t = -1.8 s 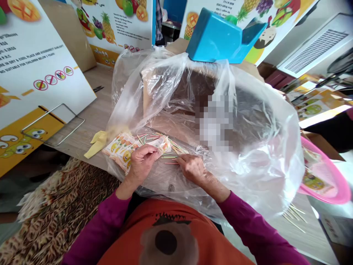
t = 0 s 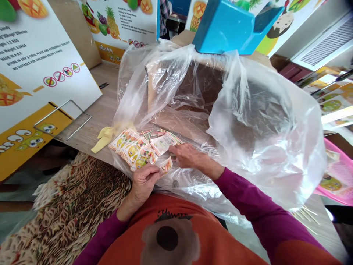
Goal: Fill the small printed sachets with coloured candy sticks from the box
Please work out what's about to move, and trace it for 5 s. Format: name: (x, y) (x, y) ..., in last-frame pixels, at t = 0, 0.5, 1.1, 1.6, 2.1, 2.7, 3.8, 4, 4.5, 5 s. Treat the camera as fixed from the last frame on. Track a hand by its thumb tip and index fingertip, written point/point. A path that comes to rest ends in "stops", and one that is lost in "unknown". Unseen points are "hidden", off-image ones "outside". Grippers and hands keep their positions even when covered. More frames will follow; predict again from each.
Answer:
small fruit-printed sachet: (165, 166) (166, 167) (170, 168) (167, 169) (174, 173) (175, 170) (172, 165) (174, 163) (181, 160) (177, 157)
thin candy stick: (173, 155) (177, 158) (177, 165) hidden hidden hidden hidden hidden hidden hidden
few short coloured candy sticks: hidden hidden hidden hidden (187, 157) (192, 160) (191, 159) (186, 146) (189, 155) hidden
left hand: (163, 171)/(162, 174) (164, 172)/(164, 174) (168, 170)/(169, 173) (164, 173)/(166, 174) (169, 178)/(171, 179) (170, 175)/(170, 178) (167, 169)/(168, 171) (169, 167)/(171, 169) (171, 162)/(172, 166) (169, 160)/(170, 161)
right hand: (176, 157)/(171, 154) (178, 154)/(172, 147) (173, 167)/(171, 170) (174, 172)/(171, 175) (193, 157)/(191, 162) (203, 155)/(194, 147) (193, 148)/(185, 141) (185, 152)/(181, 139) (185, 153)/(188, 155) (184, 161)/(178, 155)

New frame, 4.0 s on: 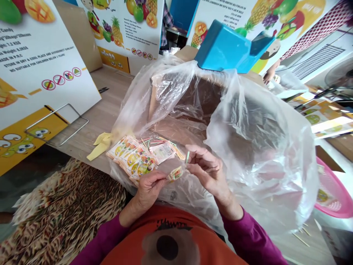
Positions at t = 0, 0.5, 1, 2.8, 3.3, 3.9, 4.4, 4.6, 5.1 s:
small fruit-printed sachet: (175, 174) (185, 173) (182, 170) (141, 174) (138, 166) stops
few short coloured candy sticks: (187, 158) (190, 168) hidden hidden hidden hidden hidden hidden hidden
left hand: (169, 178)/(170, 180) (171, 173)/(172, 177) (169, 171)/(169, 171) (147, 168)/(141, 150) (139, 162)/(138, 149) (136, 163)/(135, 151) (136, 163)/(135, 151) (136, 163)/(134, 151) (155, 157)/(150, 146)
right hand: (186, 163)/(182, 150) (186, 166)/(189, 167) (186, 174)/(179, 167) unknown

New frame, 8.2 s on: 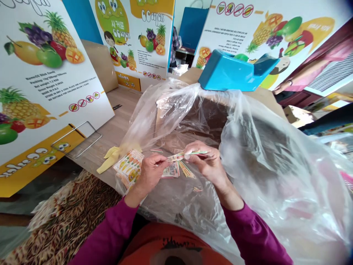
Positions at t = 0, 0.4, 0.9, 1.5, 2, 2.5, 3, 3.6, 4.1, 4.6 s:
small fruit-printed sachet: (175, 158) (173, 165) (173, 172) (174, 169) (171, 174) (172, 177) (166, 186) (166, 185) (171, 184) (172, 185)
bunch of green and red candy sticks: (196, 154) (184, 162) (177, 167) (184, 160) (182, 170) (177, 178) hidden hidden hidden hidden
few yellow candy sticks: hidden hidden hidden (156, 154) (156, 154) (156, 154) (156, 154) (168, 158) (186, 164) (187, 184)
left hand: (171, 160)/(169, 163) (175, 167)/(173, 167) (179, 176)/(181, 173) (173, 172)/(173, 169) (167, 175)/(168, 174) (170, 178)/(171, 175) (169, 191)/(171, 187) (167, 189)/(171, 185) (169, 185)/(173, 193) (168, 184)/(167, 182)
right hand: (185, 154)/(186, 158) (180, 166)/(176, 162) (181, 163)/(180, 168) (192, 159)/(191, 161) (192, 165)/(187, 171) (181, 173)/(174, 182) unknown

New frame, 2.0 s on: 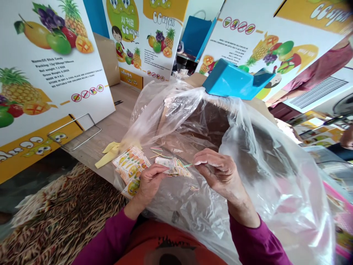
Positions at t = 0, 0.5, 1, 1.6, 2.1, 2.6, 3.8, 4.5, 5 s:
small fruit-printed sachet: (173, 171) (176, 172) (169, 182) (169, 182) (172, 180) (172, 181) (169, 172) (164, 182) (152, 190)
bunch of green and red candy sticks: (189, 166) (183, 172) hidden hidden hidden hidden hidden hidden hidden
few yellow candy sticks: (157, 152) (157, 152) (157, 152) (170, 155) (192, 160) (195, 178) (181, 167) hidden hidden
left hand: (168, 172)/(169, 171) (172, 175)/(172, 172) (171, 187)/(172, 184) (168, 185)/(172, 182) (171, 182)/(173, 190) (169, 180)/(167, 179) (170, 176)/(170, 173) (162, 184)/(164, 182) (150, 191)/(151, 189)
right hand: (196, 162)/(193, 167) (186, 169)/(178, 177) unknown

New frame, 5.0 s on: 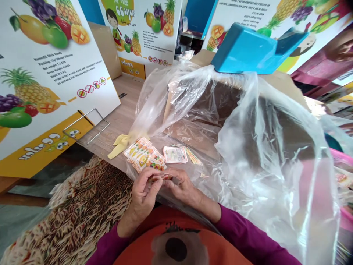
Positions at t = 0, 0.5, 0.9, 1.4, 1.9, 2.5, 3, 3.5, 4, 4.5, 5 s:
small fruit-printed sachet: (163, 177) (161, 182) (159, 199) (155, 200) (155, 198) (153, 194) (148, 195) (154, 172) (168, 180) stops
left hand: (160, 178)/(161, 177) (162, 183)/(159, 166) (160, 190)/(165, 183) (158, 190)/(162, 187) (162, 189)/(159, 193) (163, 190)/(161, 193) (160, 187)/(162, 190) (152, 168)/(158, 160) (171, 156)/(173, 159) (171, 152)/(171, 157) (174, 153)/(173, 157)
right hand: (161, 182)/(158, 185) (159, 185)/(157, 190) (165, 188)/(159, 191) (165, 193)/(156, 195) (170, 197)/(159, 196) (165, 188)/(161, 191) (168, 184)/(162, 188) (196, 150)/(194, 152) (182, 166)/(179, 168) unknown

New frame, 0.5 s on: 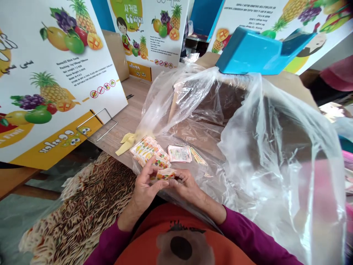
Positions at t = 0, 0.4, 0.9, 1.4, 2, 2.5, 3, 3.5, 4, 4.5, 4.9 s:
small fruit-printed sachet: (166, 174) (164, 189) (161, 190) (161, 188) (158, 185) (154, 185) (159, 167) (172, 174) stops
left hand: (166, 178)/(164, 162) (164, 185)/(169, 178) (162, 185)/(166, 183) (166, 184)/(163, 188) (167, 185)/(165, 188) (164, 183)/(166, 186) (156, 165)/(162, 157) (175, 154)/(177, 158) (175, 151)/(175, 156) (178, 152)/(177, 156) (179, 155)/(178, 159)
right hand: (163, 181)/(161, 185) (169, 182)/(163, 185) (169, 187)/(161, 188) (173, 191)/(164, 188) (169, 183)/(165, 185) (172, 178)/(167, 182) (199, 149)/(198, 151) (186, 164)/(183, 166) unknown

